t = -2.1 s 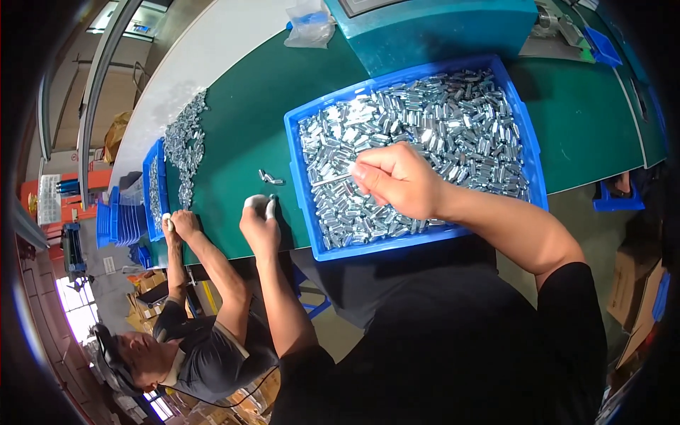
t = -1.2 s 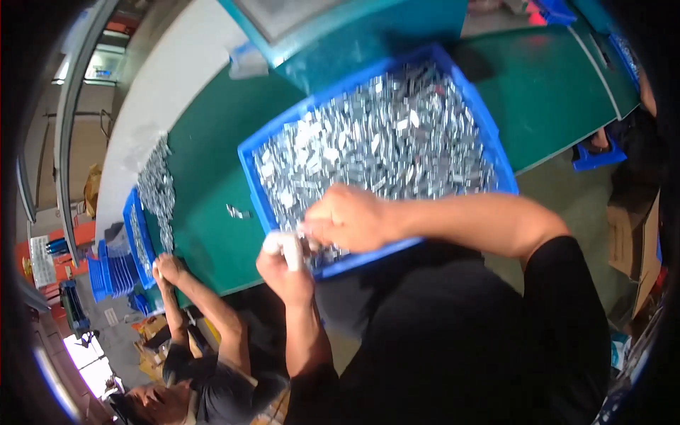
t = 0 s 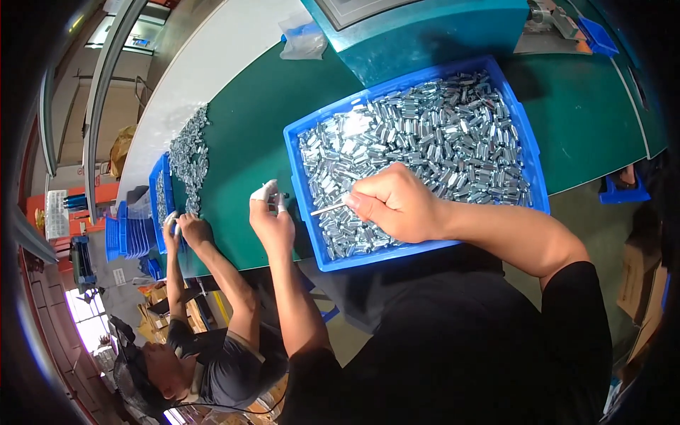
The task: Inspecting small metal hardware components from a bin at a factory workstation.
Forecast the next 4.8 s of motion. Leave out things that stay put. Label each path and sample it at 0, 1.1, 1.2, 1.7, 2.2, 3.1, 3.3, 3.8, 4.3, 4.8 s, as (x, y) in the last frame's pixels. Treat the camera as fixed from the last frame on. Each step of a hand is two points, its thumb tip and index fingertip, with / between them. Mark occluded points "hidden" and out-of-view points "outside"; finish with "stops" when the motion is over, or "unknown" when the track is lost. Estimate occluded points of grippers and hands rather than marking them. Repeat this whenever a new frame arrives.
thin metal rod: (328, 208) (332, 205) (331, 213) (337, 220) (334, 218) (328, 213) (323, 232) (330, 221) stops
small silver metal sleeve: (276, 197) (284, 210) (311, 219) (327, 224) (336, 224) hidden hidden hidden hidden hidden
small silver metal sleeve: (266, 188) (266, 188) (266, 188) (266, 188) (266, 188) (266, 188) (266, 188) (268, 205) (269, 217) (312, 222)
left hand: (278, 195)/(274, 180) (283, 215)/(278, 209) (306, 224)/(299, 216) (327, 226)/(320, 220) (339, 226)/(331, 224) (357, 195)/(350, 167) (294, 203)/(292, 191) (271, 189)/(258, 179) (277, 213)/(269, 205) (308, 219)/(306, 207)
right hand: (352, 197)/(375, 212) (351, 194)/(371, 212) (351, 199)/(373, 214) (352, 221)/(372, 217) (343, 217)/(364, 228) (353, 205)/(371, 210) (345, 222)/(371, 222) (351, 212)/(380, 217) (352, 204)/(379, 213) (350, 203)/(376, 212)

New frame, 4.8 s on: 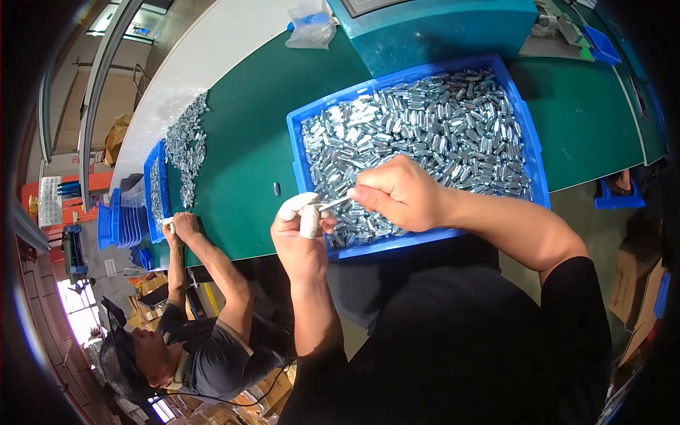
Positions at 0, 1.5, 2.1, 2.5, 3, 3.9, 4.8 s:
thin metal rod: (335, 203) hidden (339, 214) (344, 240) (343, 229) (342, 219) (339, 189)
small silver metal sleeve: (316, 208) (343, 193) hidden hidden hidden hidden hidden
small silver metal sleeve: (276, 188) (276, 188) (276, 188) (276, 188) (276, 188) (274, 186) (317, 195)
left hand: (311, 205)/(309, 193) (342, 199)/(335, 193) (396, 155)/(397, 127) (486, 175)/(505, 137) (494, 136)/(498, 97) (276, 186)/(268, 178) (312, 200)/(305, 186)
right hand: (358, 189)/(382, 200) (353, 187)/(363, 209) (369, 207)/(387, 206) (371, 236)/(389, 222) (372, 226)/(384, 218) (368, 213)/(384, 214) (362, 177)/(387, 190)

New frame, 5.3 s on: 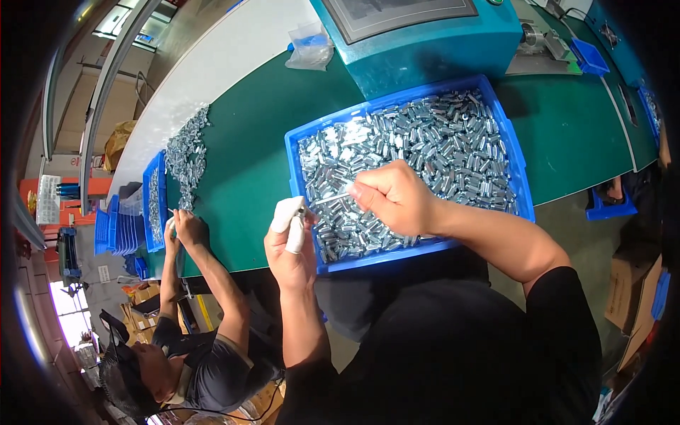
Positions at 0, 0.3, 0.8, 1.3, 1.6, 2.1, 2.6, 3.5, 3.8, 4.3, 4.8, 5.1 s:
thin metal rod: (333, 198) (338, 212) (340, 218) (344, 155) (343, 175) (354, 208) (378, 191) (371, 177) (359, 182) (339, 202) (335, 203) (338, 209)
small silver metal sleeve: (302, 211) (329, 218) (331, 224) hidden hidden hidden hidden hidden hidden hidden hidden hidden
handful of silver metal sleeves: hidden hidden hidden hidden hidden hidden (197, 153) (204, 151) (225, 161) (255, 189) (255, 198) (255, 198)
left hand: (298, 219)/(295, 196) (328, 228)/(331, 211) (340, 221)/(334, 217) (314, 182)/(310, 167) (290, 185)/(281, 168) (226, 166)/(207, 170) (194, 140)/(181, 143) (206, 139)/(202, 134) (224, 149)/(218, 146) (261, 175)/(253, 166) (248, 215)/(239, 210) (273, 227)/(263, 220)
right hand: (354, 187)/(374, 204) (350, 205)/(375, 213) (343, 208)/(371, 230) (366, 146)/(375, 174) (362, 164)/(374, 192) (370, 196)/(386, 218) (384, 182)/(397, 204) (379, 160)/(394, 193) (370, 171)/(384, 199) (356, 189)/(370, 213) (354, 193)/(371, 211) (353, 200)/(369, 217)

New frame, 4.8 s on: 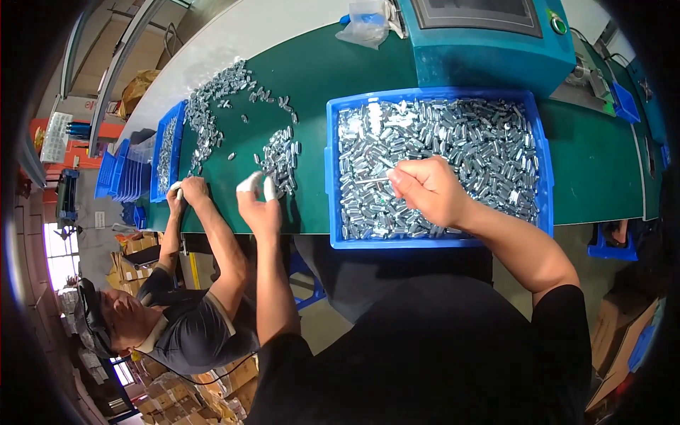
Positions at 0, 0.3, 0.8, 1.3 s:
thin metal rod: (372, 180) (372, 187) (365, 199) (372, 206)
small silver metal sleeve: hidden (284, 197) (330, 208) (359, 211)
left hand: (268, 178)/(258, 172) (291, 195)/(282, 186) (327, 211)/(319, 200) (358, 215)/(354, 206)
right hand: (394, 173)/(405, 195) (391, 180)/(402, 201) (387, 190)/(398, 210) (387, 198)/(405, 210)

